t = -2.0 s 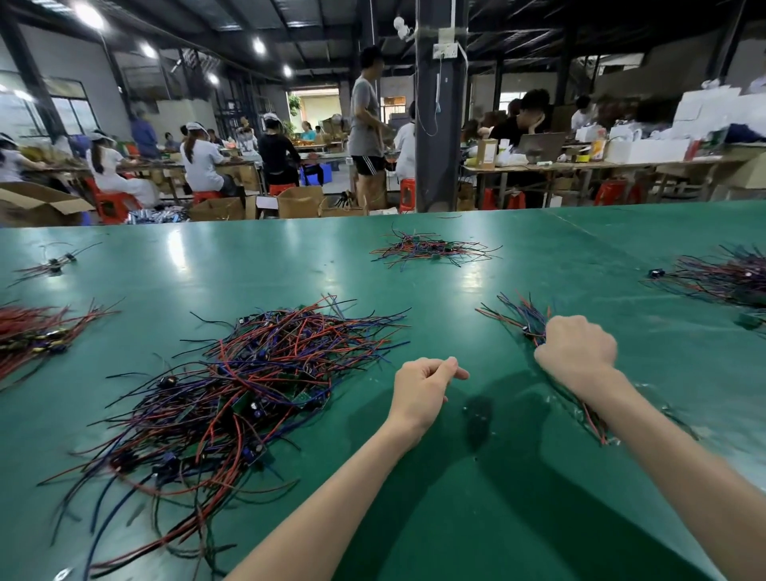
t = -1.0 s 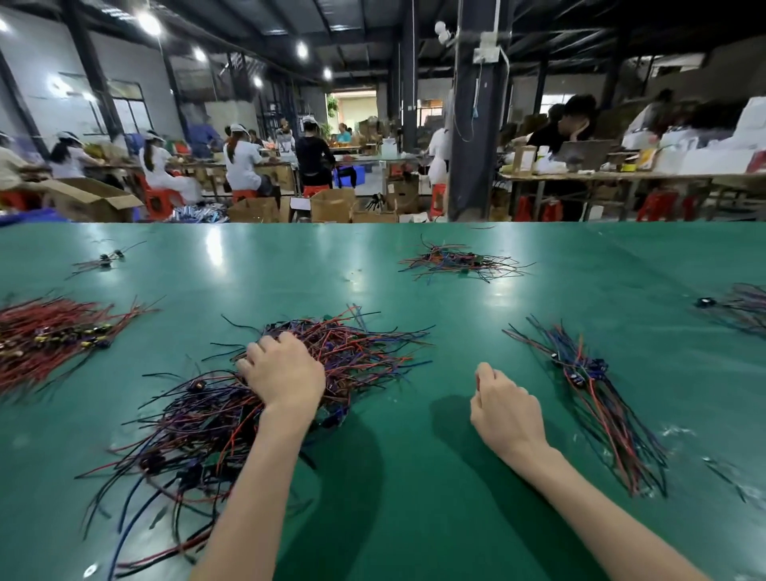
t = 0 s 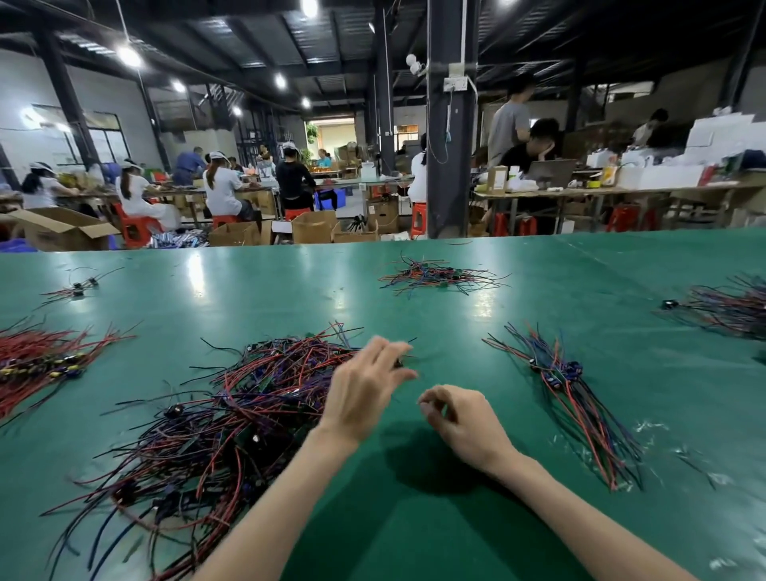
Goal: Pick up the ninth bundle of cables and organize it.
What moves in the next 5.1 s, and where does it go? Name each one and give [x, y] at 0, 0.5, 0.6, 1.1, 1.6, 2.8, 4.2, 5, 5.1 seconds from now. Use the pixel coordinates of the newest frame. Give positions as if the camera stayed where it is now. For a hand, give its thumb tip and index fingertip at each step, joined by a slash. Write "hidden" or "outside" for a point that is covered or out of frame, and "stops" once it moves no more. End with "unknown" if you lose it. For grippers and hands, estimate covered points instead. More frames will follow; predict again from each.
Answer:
small circuit module with red, black and blue wires: [395, 359] [432, 376] [436, 377] [436, 390] [437, 404] [435, 423] [450, 441] [436, 436] [436, 431]
left hand: [413, 372]/[405, 352] [427, 390]/[428, 367] [436, 393]/[428, 378] [445, 408]/[437, 405] [441, 424]/[436, 423] [440, 412]/[451, 415] [466, 424]/[459, 435] [445, 418]/[451, 426] [445, 414]/[445, 424]
right hand: [424, 402]/[420, 406] [437, 380]/[433, 380] [438, 381]/[435, 379] [435, 384]/[435, 391] [437, 393]/[439, 396] [431, 400]/[430, 401] [473, 360]/[483, 368] [425, 393]/[431, 403] [428, 390]/[433, 405]

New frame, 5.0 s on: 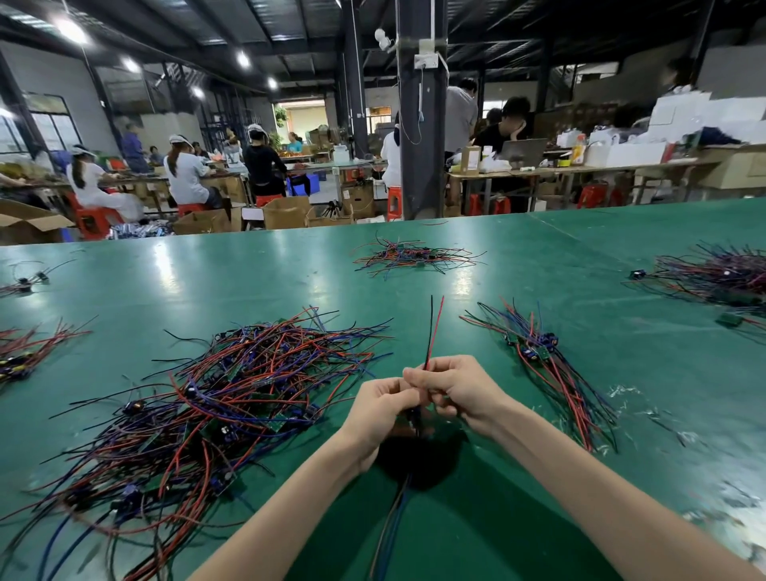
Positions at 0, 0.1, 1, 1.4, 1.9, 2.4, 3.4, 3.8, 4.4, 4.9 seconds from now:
small circuit module with red, black and blue wires: [415, 414] [416, 410] [434, 434] [420, 406] [427, 425] [423, 407] [399, 363] [398, 366] [395, 363] [361, 348]
left hand: [424, 396]/[431, 403] [424, 392]/[424, 402] [453, 417]/[445, 429] [429, 386]/[429, 401] [441, 406]/[434, 420] [434, 384]/[432, 401] [407, 374]/[413, 377] [413, 380]/[415, 375] [407, 376]/[408, 378] [375, 356]/[374, 354]
right hand: [402, 372]/[409, 382] [406, 369]/[412, 384] [448, 341]/[459, 358] [416, 363]/[415, 383] [432, 359]/[440, 367] [452, 339]/[452, 352] [398, 386]/[397, 387] [400, 392]/[397, 394] [398, 395]/[390, 401] [371, 403]/[375, 415]

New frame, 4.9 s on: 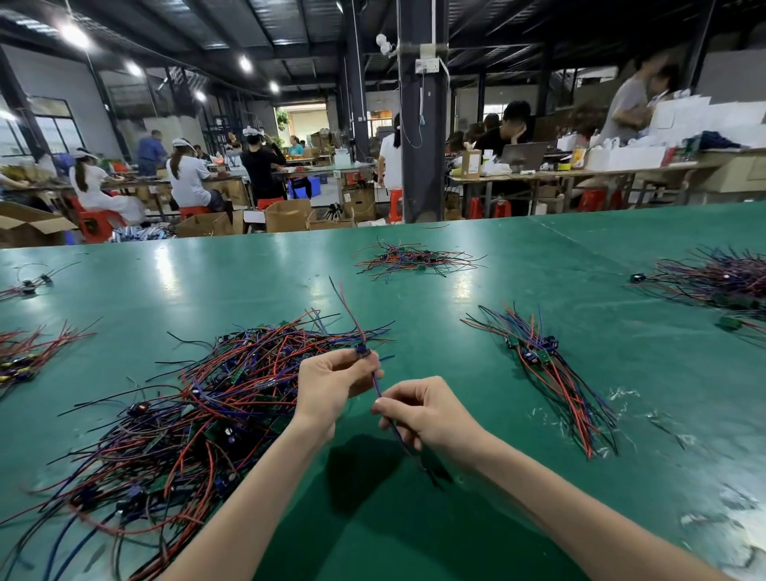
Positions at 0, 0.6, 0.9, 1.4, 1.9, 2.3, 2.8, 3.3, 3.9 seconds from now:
small circuit module with red, black and blue wires: [363, 351] [325, 340] [330, 343] [381, 354] [326, 339] [323, 334] [379, 352] [500, 311] hidden
small circuit module with red, black and blue wires: hidden hidden hidden hidden [337, 419] [337, 419] hidden hidden [359, 417]
left hand: [377, 358]/[375, 357] [343, 346]/[341, 348] [348, 347]/[346, 351] [395, 362]/[395, 365] [342, 344]/[339, 346] [338, 339]/[336, 341] [392, 361]/[390, 366] [370, 358]/[372, 358] [379, 386]/[353, 401]
right hand: [372, 405]/[376, 418] [361, 425]/[360, 440] [368, 403]/[368, 432] [386, 389]/[389, 402] [368, 418]/[374, 433] [375, 404]/[378, 423] [387, 385]/[395, 399] [511, 342]/[509, 351] [544, 368]/[547, 364]

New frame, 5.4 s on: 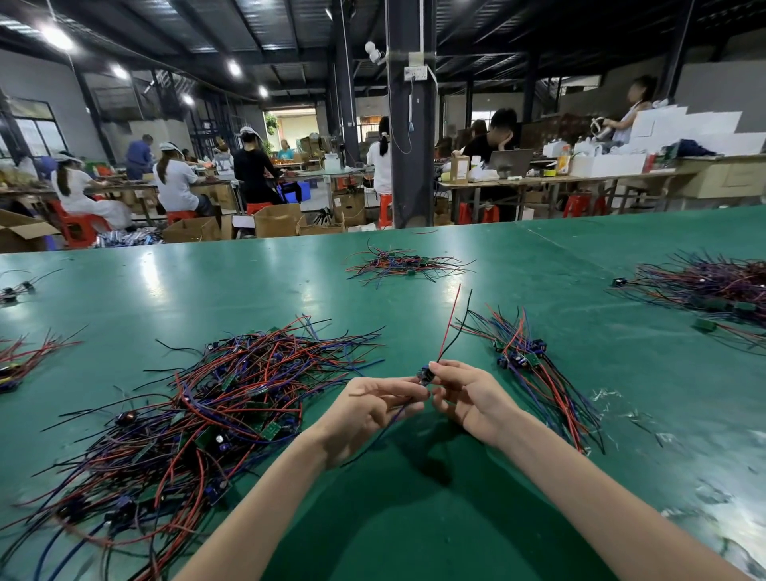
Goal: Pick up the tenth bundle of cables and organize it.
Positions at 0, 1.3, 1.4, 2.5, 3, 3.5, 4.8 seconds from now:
small circuit module with red, black and blue wires: [425, 375] [407, 412] [409, 413] [409, 428] [417, 440] [416, 435] [414, 435]
left hand: [381, 427]/[425, 396] [414, 396]/[418, 401] [417, 401]/[420, 405] [420, 413]/[422, 416] [431, 429]/[419, 435] [433, 422]/[421, 432] [429, 415]/[421, 426]
right hand: [426, 371]/[433, 369] [407, 383]/[420, 385] [407, 384]/[421, 387] [400, 395]/[405, 393] [409, 381]/[425, 387] [433, 353]/[444, 364] [419, 368]/[438, 379]

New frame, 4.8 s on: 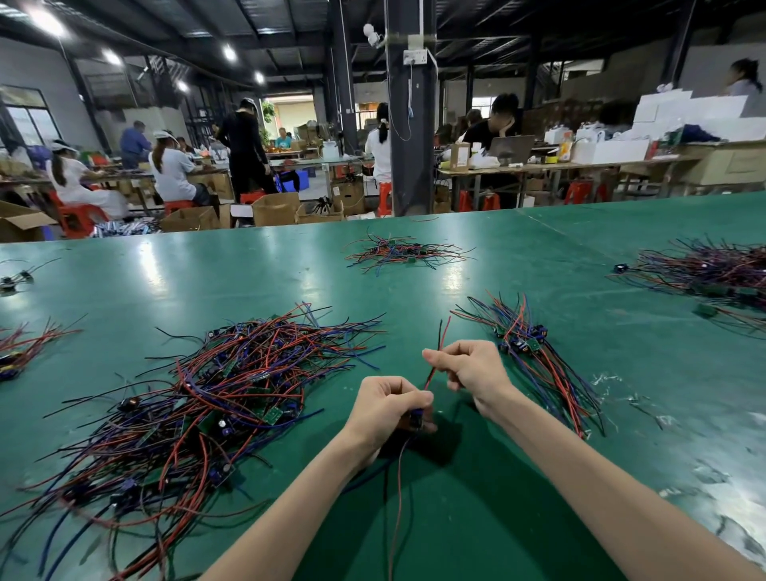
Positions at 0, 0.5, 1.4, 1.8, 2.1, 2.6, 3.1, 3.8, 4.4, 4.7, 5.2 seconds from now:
small circuit module with red, black and blue wires: [415, 418] [416, 422] [413, 419] [416, 424] [422, 431] [408, 407] [378, 381] [387, 358] [386, 360] [383, 362] [372, 355]
left hand: [430, 399]/[422, 410] [430, 403]/[421, 414] [430, 403]/[420, 413] [432, 407]/[419, 417] [439, 415]/[429, 424] [423, 387]/[417, 401] [387, 355]/[384, 369] [386, 344]/[407, 365] [401, 372]/[411, 379] [400, 372]/[406, 382] [393, 361]/[394, 372]
right hand: [420, 353]/[439, 364] [440, 339]/[455, 353] [430, 349]/[445, 363] [454, 337]/[460, 348] [461, 342]/[472, 346] [473, 313]/[440, 356] [375, 402]/[377, 410] [390, 380]/[385, 394] [389, 389]/[390, 413] [393, 395]/[381, 410] [387, 395]/[378, 405]

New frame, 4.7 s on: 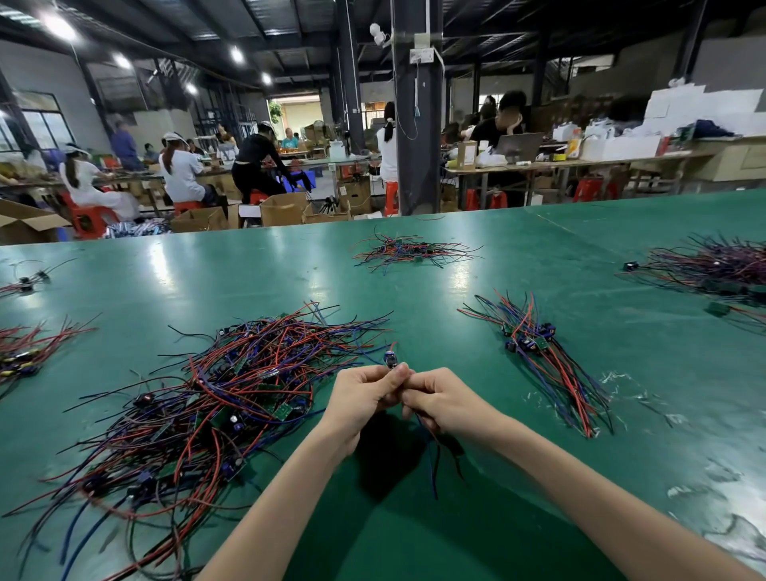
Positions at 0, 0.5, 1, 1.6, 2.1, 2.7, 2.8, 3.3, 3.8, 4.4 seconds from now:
small circuit module with red, black and blue wires: [391, 359] [380, 352] [348, 344] [329, 345] [378, 356] [332, 342] [327, 343] [355, 349] [379, 350] [361, 346]
left hand: [408, 369]/[414, 379] [402, 358]/[402, 369] [363, 345]/[367, 349] [344, 341]/[349, 349] [397, 358]/[403, 375] [347, 341]/[351, 349] [342, 342]/[346, 351] [372, 351]/[377, 362] [395, 353]/[400, 364] [381, 349]/[384, 360]
right hand: [402, 392]/[390, 407] [396, 392]/[387, 401] [379, 409]/[376, 421] [375, 427]/[365, 438] [393, 384]/[394, 394] [370, 415]/[385, 423] [367, 420]/[382, 426] [384, 381]/[397, 413] [393, 388]/[401, 400] [375, 407]/[389, 425]

